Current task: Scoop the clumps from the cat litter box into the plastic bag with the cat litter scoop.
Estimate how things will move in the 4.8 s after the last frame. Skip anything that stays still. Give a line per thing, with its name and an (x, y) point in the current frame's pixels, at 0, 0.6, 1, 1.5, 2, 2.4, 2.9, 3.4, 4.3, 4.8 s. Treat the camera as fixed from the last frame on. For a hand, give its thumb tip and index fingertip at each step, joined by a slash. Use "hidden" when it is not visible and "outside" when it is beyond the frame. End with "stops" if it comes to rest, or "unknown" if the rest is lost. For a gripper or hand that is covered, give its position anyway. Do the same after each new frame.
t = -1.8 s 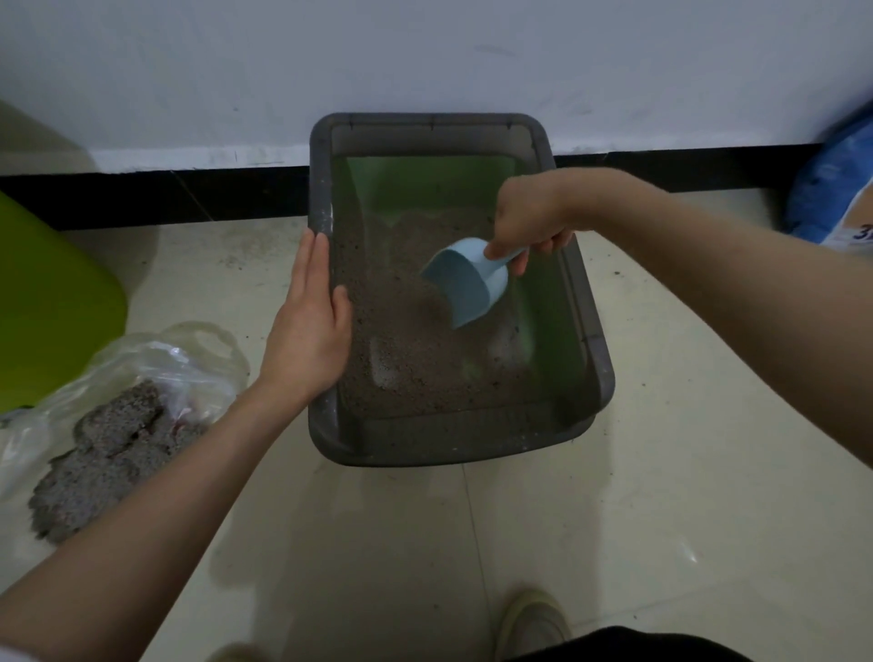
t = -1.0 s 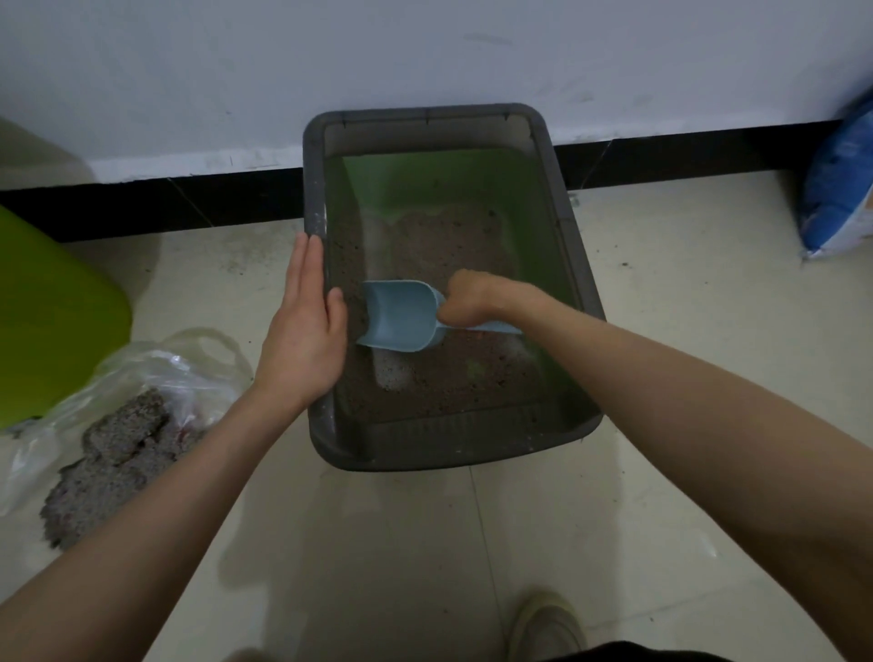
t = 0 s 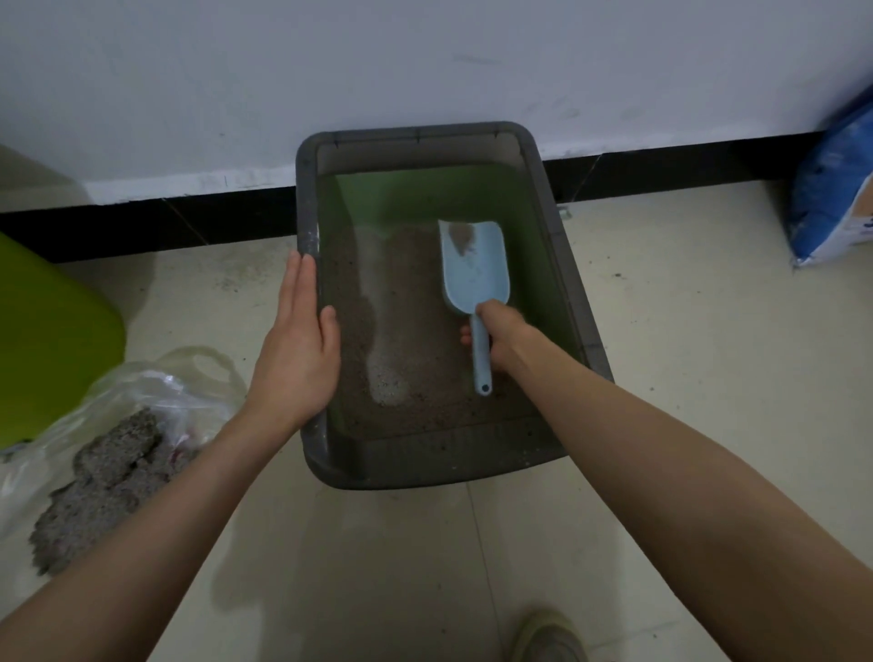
light blue litter scoop: (476, 280) (480, 277) (480, 262) (481, 252) (485, 238) (448, 239) (293, 238) outside (78, 402) (212, 424)
clear plastic bag of waste litter: (106, 471) (106, 471) (106, 471) (106, 471) (106, 471) (106, 471) (106, 471) (106, 471) (134, 481) (135, 481)
left hand: (331, 301)/(306, 246) (332, 300)/(306, 247) (333, 301)/(307, 246) (333, 301)/(309, 245) (334, 302)/(310, 245) (335, 300)/(310, 242) (294, 326)/(286, 278) outside (2, 573)/outside (29, 575)/outside
right hand: (474, 314)/(469, 316) (475, 301)/(469, 310) (479, 278)/(473, 292) (484, 279)/(485, 293) (494, 274)/(482, 286) (465, 272)/(452, 289) (386, 251)/(379, 298) (133, 463)/(179, 491) (186, 406)/(227, 390) (260, 464)/(276, 436)

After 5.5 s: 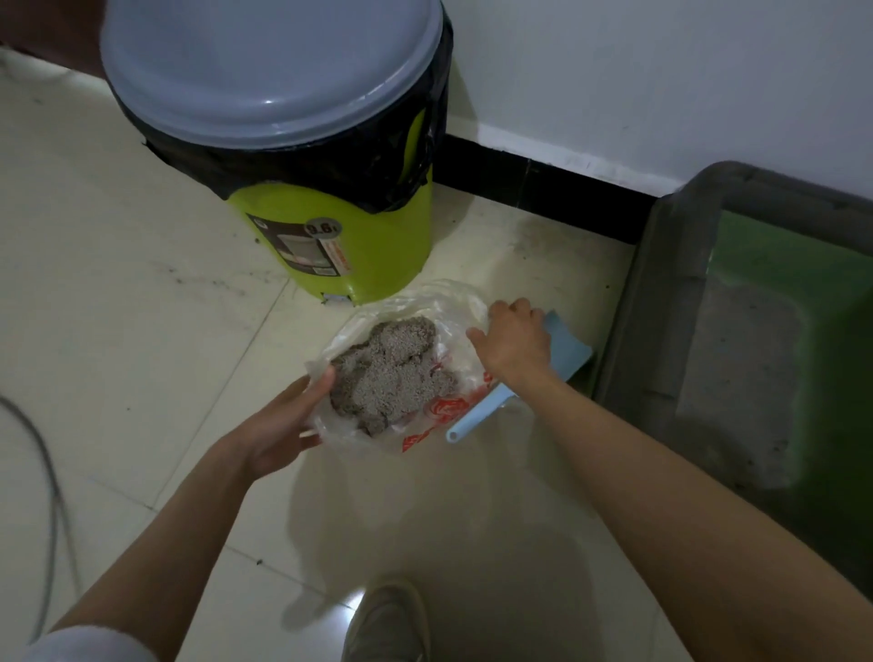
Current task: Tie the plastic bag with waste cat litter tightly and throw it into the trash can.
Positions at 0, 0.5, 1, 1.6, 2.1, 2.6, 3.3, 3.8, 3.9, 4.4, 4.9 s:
clear plastic bag of waste litter: (396, 371) (385, 367) (379, 367) (377, 364) (370, 378) (372, 380) (386, 375) (390, 383) (390, 382) (387, 373) (392, 384)
left hand: (341, 371)/(350, 376) (276, 362)/(292, 354) (195, 274)/(163, 292) (233, 255)/(235, 234) (308, 255)/(301, 249) (293, 269)/(293, 254) (344, 320)/(310, 287) (371, 337)/(378, 343) (366, 341)/(379, 347) (347, 279)/(358, 291) (278, 371)/(255, 373)
right hand: (474, 322)/(495, 315) (423, 224)/(435, 261) (416, 186)/(427, 250) (403, 243)/(416, 174) (289, 334)/(289, 279) (336, 299)/(328, 329) (366, 285)/(363, 309) (396, 315)/(392, 323) (391, 303)/(387, 306) (384, 282)/(377, 278) (496, 337)/(484, 341)

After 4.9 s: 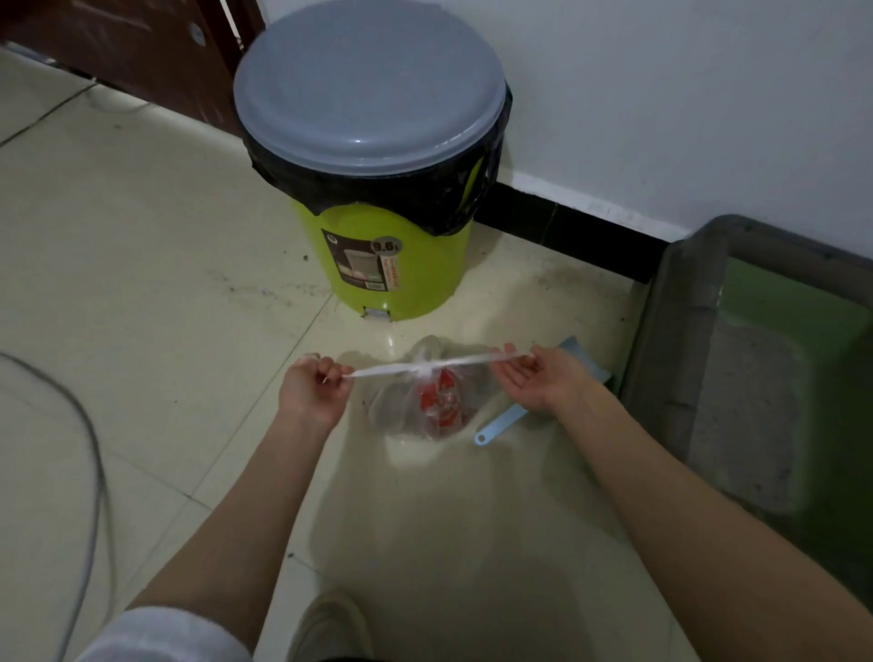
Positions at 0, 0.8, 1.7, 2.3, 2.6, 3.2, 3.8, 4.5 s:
left hand: (329, 371)/(313, 368) (376, 347)/(378, 333) (374, 290)/(380, 281) (404, 363)/(406, 361) (392, 352)/(392, 365) (405, 374)/(392, 383) (440, 371)/(449, 359) (425, 359)/(429, 363)
right hand: (528, 352)/(520, 352) (455, 353)/(451, 361) (400, 349)/(402, 380) (417, 339)/(414, 367) (426, 340)/(424, 372) (449, 332)/(439, 349) (443, 369)/(444, 368) (442, 352)/(446, 346)

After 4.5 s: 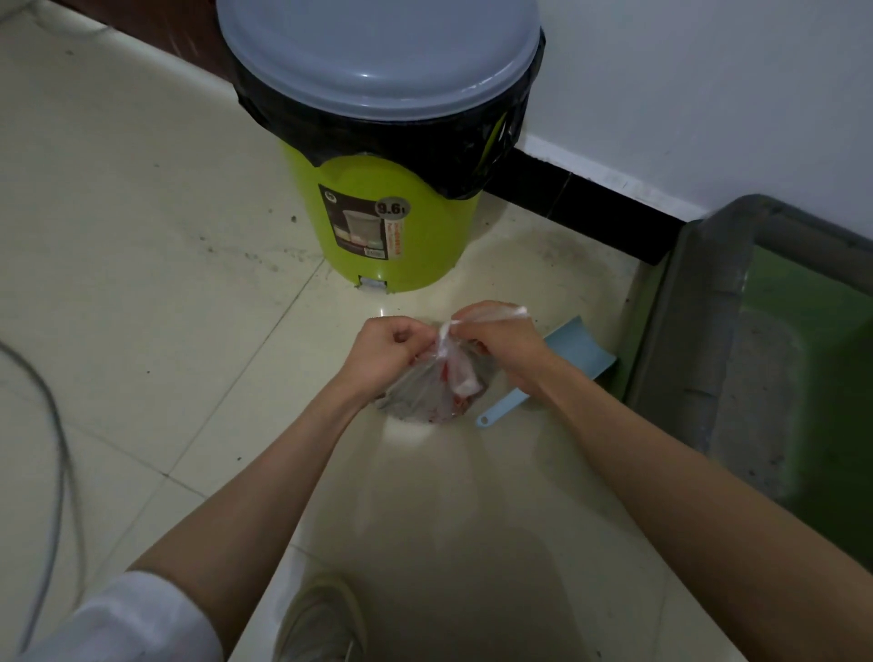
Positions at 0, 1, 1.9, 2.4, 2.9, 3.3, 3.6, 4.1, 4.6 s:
clear plastic bag of waste litter: (436, 381) (438, 384) (427, 378) (476, 266) (581, 158) outside outside (371, 50) (392, 46)
gray trash can lid: (378, 38) (378, 38) (378, 38) (387, 18) outside outside outside outside outside
left hand: (430, 336)/(435, 341) (411, 348)/(413, 357) (356, 266)/(360, 255) (350, 108)/(356, 52) (337, 43)/outside outside outside outside outside
right hand: (449, 329)/(454, 323) (492, 335)/(504, 342) (447, 338)/(448, 327) (493, 216)/(502, 214) (589, 70)/(634, 81) outside outside (392, 25)/(373, 35) outside

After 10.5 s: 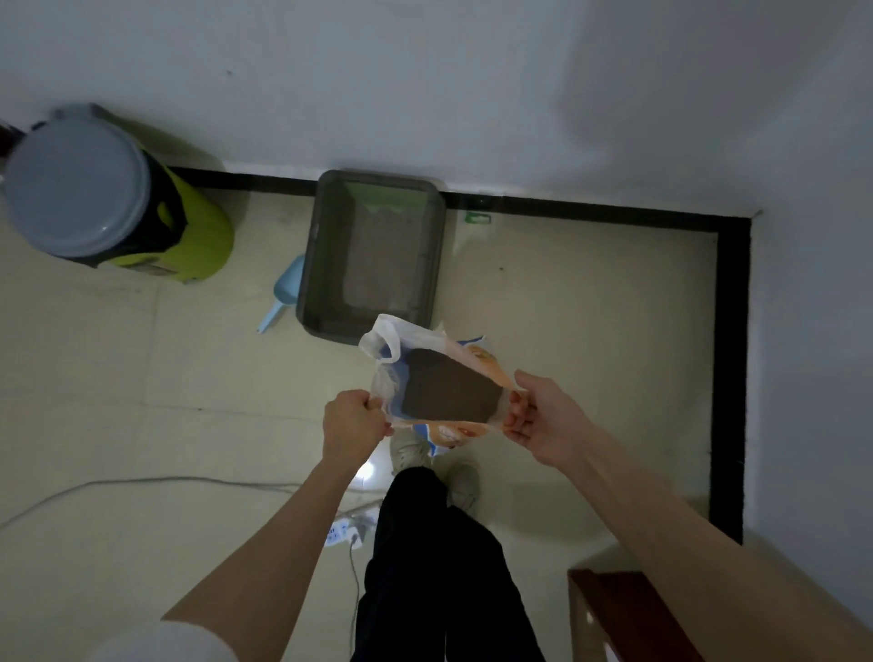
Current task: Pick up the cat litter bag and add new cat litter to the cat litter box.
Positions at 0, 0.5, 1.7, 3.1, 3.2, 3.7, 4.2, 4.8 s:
orange and blue cat litter bag: (441, 385) (377, 395) (369, 371) (392, 329) (391, 329) (386, 337) (388, 334) (399, 333)
left hand: (371, 401)/(376, 423) (288, 400)/(288, 423) (333, 350)/(332, 342) (343, 373)/(340, 372) (345, 371)/(339, 368) (340, 388)/(341, 358) (329, 392)/(341, 356) (336, 391)/(341, 368)
right hand: (510, 376)/(511, 397) (402, 411)/(399, 427) (361, 415)/(367, 409) (363, 401)/(392, 373) (359, 407)/(398, 374) (363, 404)/(390, 372) (365, 402)/(390, 371) (378, 392)/(383, 386)

